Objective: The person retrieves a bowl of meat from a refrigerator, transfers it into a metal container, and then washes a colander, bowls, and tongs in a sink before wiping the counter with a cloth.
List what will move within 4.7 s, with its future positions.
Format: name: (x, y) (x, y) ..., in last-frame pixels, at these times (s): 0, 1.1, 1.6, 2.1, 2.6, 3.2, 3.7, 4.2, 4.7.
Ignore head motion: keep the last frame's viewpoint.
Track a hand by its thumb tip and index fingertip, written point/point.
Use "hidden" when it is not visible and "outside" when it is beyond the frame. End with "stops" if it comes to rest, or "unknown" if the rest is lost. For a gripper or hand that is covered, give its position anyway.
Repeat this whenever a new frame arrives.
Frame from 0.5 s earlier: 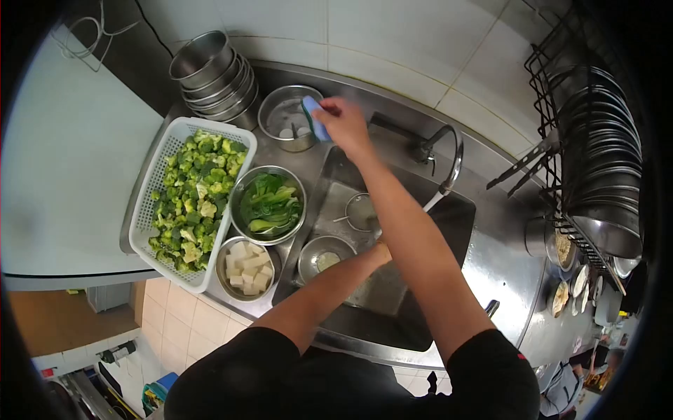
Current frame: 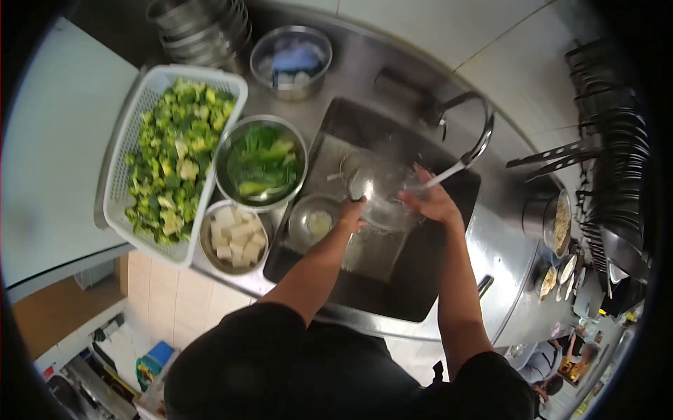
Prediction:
steel colander: (385, 196) (424, 191) (486, 252) (406, 211) hidden hidden hidden hidden (220, 418)
steel mixing bowl: (318, 223) (318, 223) (369, 176) (352, 194) (335, 212) (314, 282) (317, 290) (224, 332) (220, 396)
metal tongs: (483, 287) (483, 287) (483, 287) (483, 287) (483, 287) (471, 300) (448, 256) (297, 387) outside
left hand: (363, 197)/(363, 196) (366, 192)/(361, 174) (362, 178)/(381, 158) (383, 199)/(379, 189) (332, 234)/(338, 235) (325, 325)/(324, 326) (321, 325)/(321, 327) (209, 355)/(199, 353) outside
right hand: (402, 194)/(415, 164) (470, 220)/(487, 193) (484, 279)/(496, 271) (427, 237)/(432, 230) (477, 107)/(453, 107) (483, 292)/(480, 276) (472, 258)/(474, 245) (345, 361)/(356, 346) outside

